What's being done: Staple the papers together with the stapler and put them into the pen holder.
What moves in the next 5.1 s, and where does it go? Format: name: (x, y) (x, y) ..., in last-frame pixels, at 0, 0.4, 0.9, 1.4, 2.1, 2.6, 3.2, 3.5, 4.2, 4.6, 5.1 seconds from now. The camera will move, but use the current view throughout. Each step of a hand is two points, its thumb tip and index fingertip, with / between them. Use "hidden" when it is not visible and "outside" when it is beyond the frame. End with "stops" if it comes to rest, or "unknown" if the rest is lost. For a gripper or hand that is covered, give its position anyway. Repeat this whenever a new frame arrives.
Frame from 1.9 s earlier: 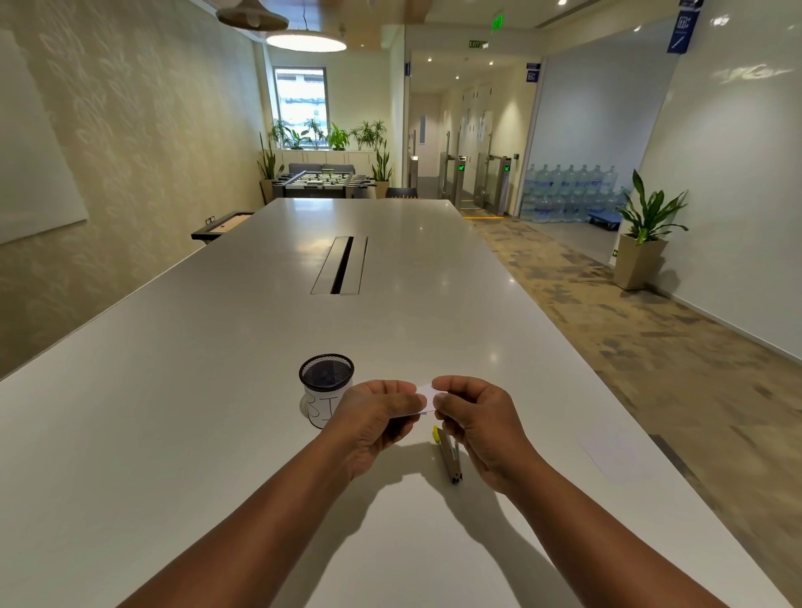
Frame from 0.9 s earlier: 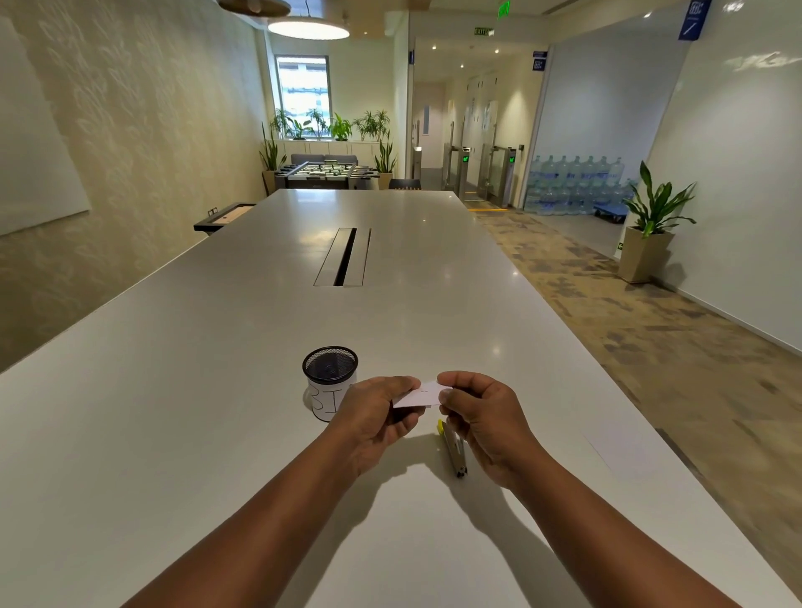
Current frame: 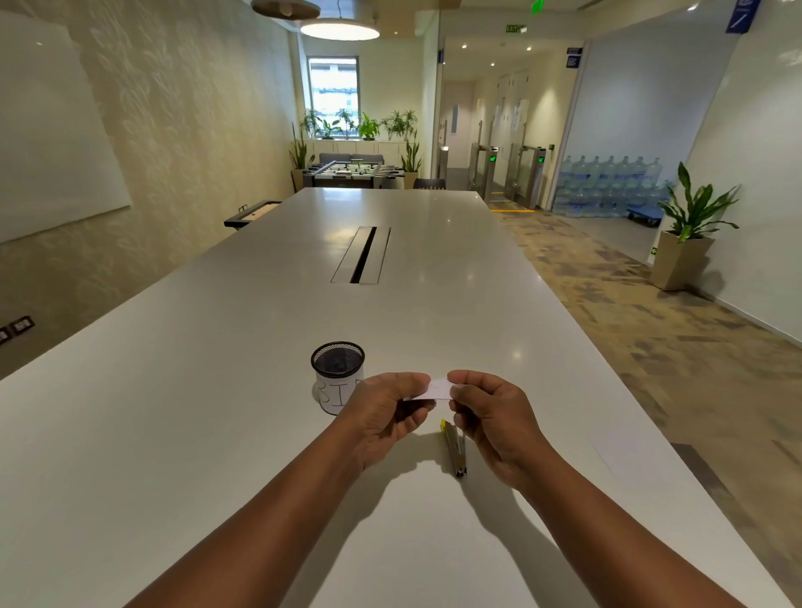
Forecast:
folded white paper slip: (435, 390) (428, 390) (427, 385) (424, 384) (422, 387) (419, 391) (426, 389) (421, 389) (423, 387) (417, 385) (413, 395)
left hand: (425, 392)/(427, 387) (411, 396)/(424, 387) (410, 386)/(420, 382) (401, 387)/(415, 383) (412, 391)/(418, 388) (417, 384)/(413, 389) (421, 389)/(415, 384) (415, 384)/(411, 384) (416, 394)/(413, 382) (402, 391)/(395, 366) (386, 414)/(387, 403)
right hand: (453, 392)/(447, 382) (448, 392)/(443, 380) (447, 389)/(442, 377) (443, 388)/(439, 378) (440, 390)/(436, 380) (433, 394)/(430, 380) (436, 394)/(433, 380) (433, 394)/(430, 380) (434, 394)/(431, 379) (440, 393)/(439, 373) (439, 395)/(435, 389)

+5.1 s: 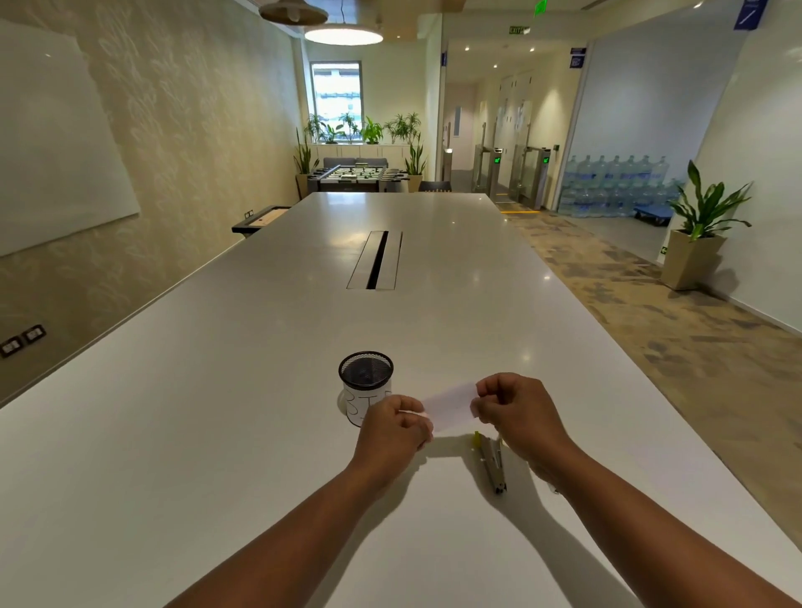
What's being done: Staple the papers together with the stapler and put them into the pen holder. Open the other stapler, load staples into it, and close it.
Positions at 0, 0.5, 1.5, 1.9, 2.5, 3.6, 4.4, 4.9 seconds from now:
folded white paper slip: (450, 407) (385, 347) hidden hidden hidden hidden hidden hidden
yellow-tipped metal stapler: (490, 461) (490, 461) (490, 461) (489, 446) (485, 458) (478, 463) (474, 456) (477, 478)
left hand: (421, 428)/(422, 416) (324, 432)/(334, 440) (333, 462)/(343, 464) (394, 465)/(407, 469) (473, 430)/(483, 438) (461, 430)/(457, 461) (424, 421)/(436, 420) (430, 432)/(444, 424)
right hand: (478, 407)/(474, 402) (410, 343)/(397, 334) (479, 397)/(470, 382) (482, 452)/(494, 437) (477, 441)/(464, 440) (492, 426)/(484, 460) (484, 473)/(489, 473) (502, 502)/(511, 513)

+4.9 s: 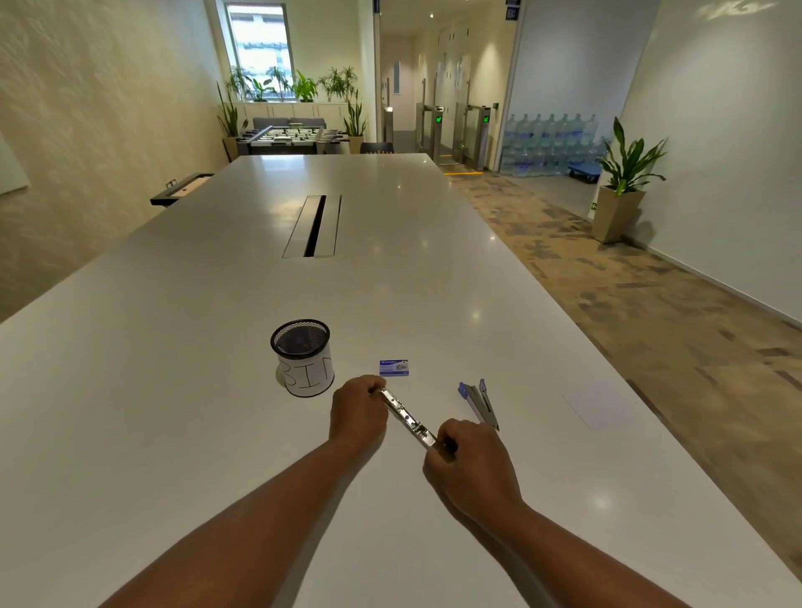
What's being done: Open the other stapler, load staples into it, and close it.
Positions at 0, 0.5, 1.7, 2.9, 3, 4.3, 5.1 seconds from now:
yellow-tipped metal stapler: (420, 431) (408, 444) stops
left hand: (373, 393)/(386, 384) (378, 393)/(387, 385) (381, 395)/(391, 395) (382, 367)/(385, 347) (389, 365)/(388, 345) (393, 373)/(395, 363) (392, 373)/(393, 362)
right hand: (442, 449)/(451, 459) (404, 434)/(405, 408) (399, 437)/(400, 422) (416, 369)/(415, 355) (414, 367)/(414, 358) (414, 360)/(416, 364) (404, 374)/(420, 375)

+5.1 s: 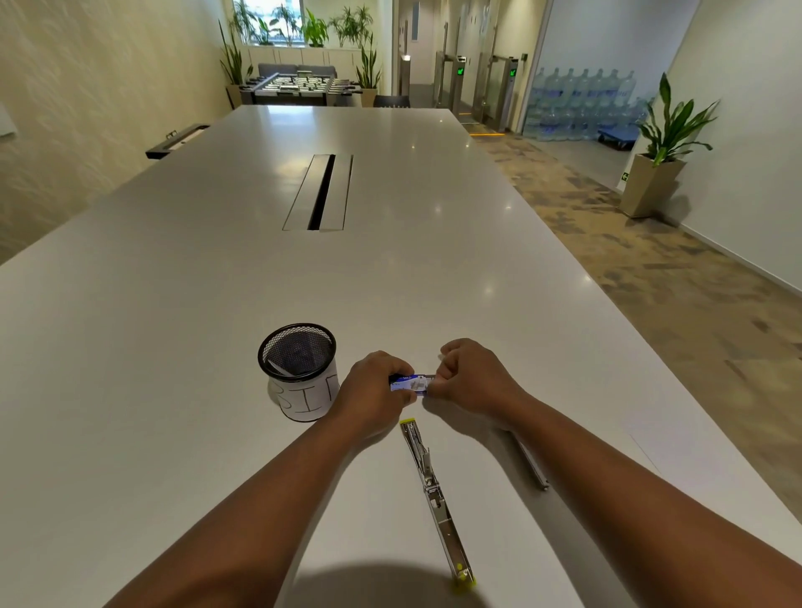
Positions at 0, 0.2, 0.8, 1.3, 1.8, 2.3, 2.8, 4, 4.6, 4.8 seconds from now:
short strip of staples: hidden hidden (430, 409) (430, 409) (430, 409) hidden hidden (418, 438) (422, 446) hidden
left hand: (413, 393)/(414, 376) (412, 392)/(413, 375) (412, 391)/(414, 372) (415, 393)/(414, 371) (419, 391)/(419, 370) (418, 392)/(417, 372) (409, 391)/(410, 359) (416, 436)/(423, 436) (419, 444)/(427, 444) (413, 443)/(417, 422)
right hand: (428, 395)/(449, 399) (435, 396)/(440, 400) (441, 385)/(442, 388) (435, 388)/(436, 390) (440, 389)/(433, 387) (438, 406)/(435, 395) (437, 401)/(439, 403) (416, 494)/(432, 473) stops

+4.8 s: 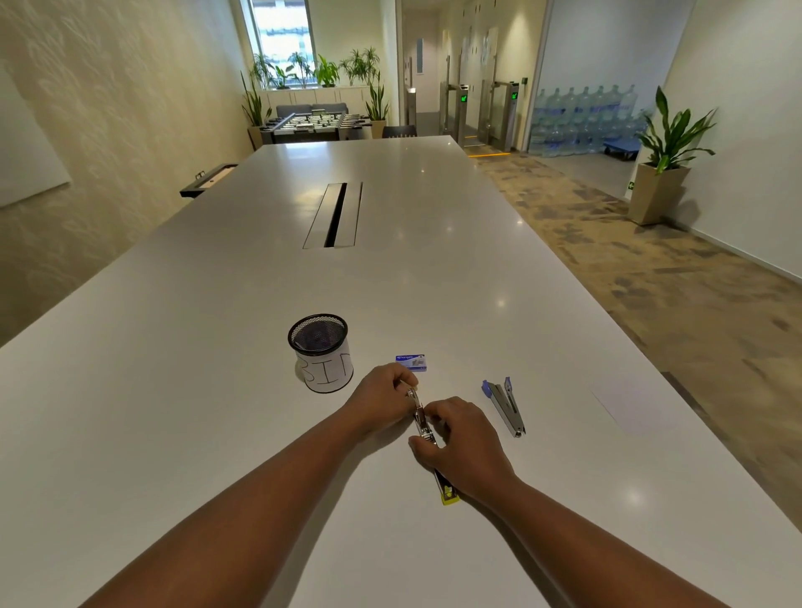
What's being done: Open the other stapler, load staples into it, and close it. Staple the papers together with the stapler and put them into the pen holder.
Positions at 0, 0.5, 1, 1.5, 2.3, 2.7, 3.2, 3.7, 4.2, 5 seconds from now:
yellow-tipped metal stapler: (432, 451) (431, 450) (429, 449) (424, 430) (426, 381) (426, 393) (426, 411) (510, 391) (664, 411) (640, 365)
white paper slip: (630, 407) (630, 407) (630, 407) (630, 407) (630, 407) (630, 407) (630, 407) (630, 407) (630, 407) (584, 374)
left hand: (411, 405)/(415, 389) (405, 399)/(408, 394) (407, 397)/(408, 397) (408, 394)/(409, 389) (428, 393)/(415, 381) (397, 343)/(426, 377) (408, 357)/(420, 411) (483, 341)/(498, 376) (623, 405)/(592, 385) (565, 360)/(567, 345)
right hand: (413, 437)/(424, 423) (408, 441)/(424, 418) (412, 435)/(412, 422) (416, 444)/(441, 447) (434, 394)/(429, 386) (439, 400)/(437, 417) (422, 415)/(438, 441) (509, 407)/(523, 411) (651, 418)/(688, 426) (605, 367)/(605, 358)

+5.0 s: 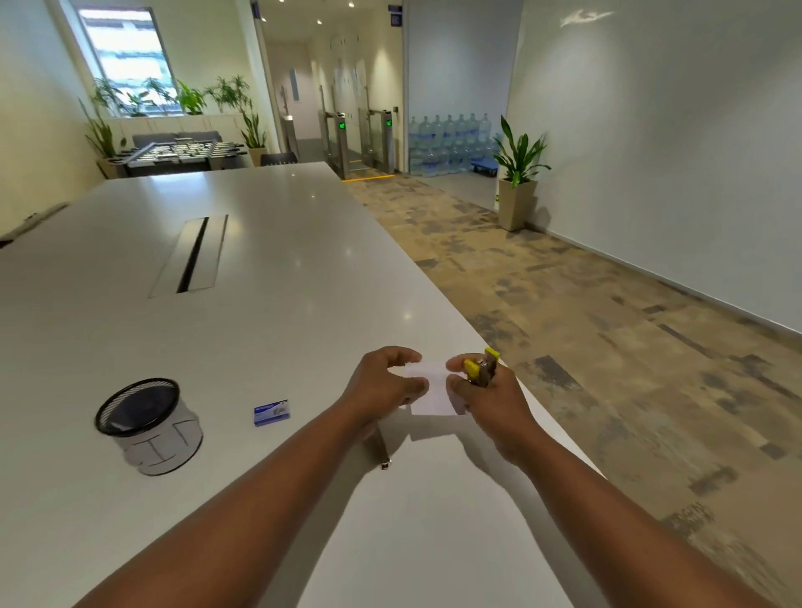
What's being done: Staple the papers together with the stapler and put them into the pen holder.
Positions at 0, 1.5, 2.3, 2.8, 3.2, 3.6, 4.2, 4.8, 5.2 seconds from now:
yellow-tipped metal stapler: (482, 370) (294, 439) (336, 386) (334, 389) (340, 389) (342, 387) (320, 394) (319, 404) (326, 405)
white paper slip: (434, 390) (257, 407) (270, 427) (261, 432) (264, 438) (275, 445) (259, 435) (257, 426) (256, 413)
left hand: (414, 381)/(416, 364) (247, 396)/(256, 390) (266, 409)/(259, 396) (259, 401)/(253, 400) (266, 406)/(256, 406) (274, 407)/(274, 405) (263, 389)/(261, 394) (255, 389)/(256, 391) (237, 387)/(235, 389)
right hand: (450, 380)/(448, 372) (275, 424)/(265, 411) (284, 395)/(280, 399) (285, 397)/(278, 406) (288, 399)/(288, 413) (294, 405)/(291, 416) (275, 408)/(289, 437) (282, 437)/(286, 452) (286, 429)/(288, 445)

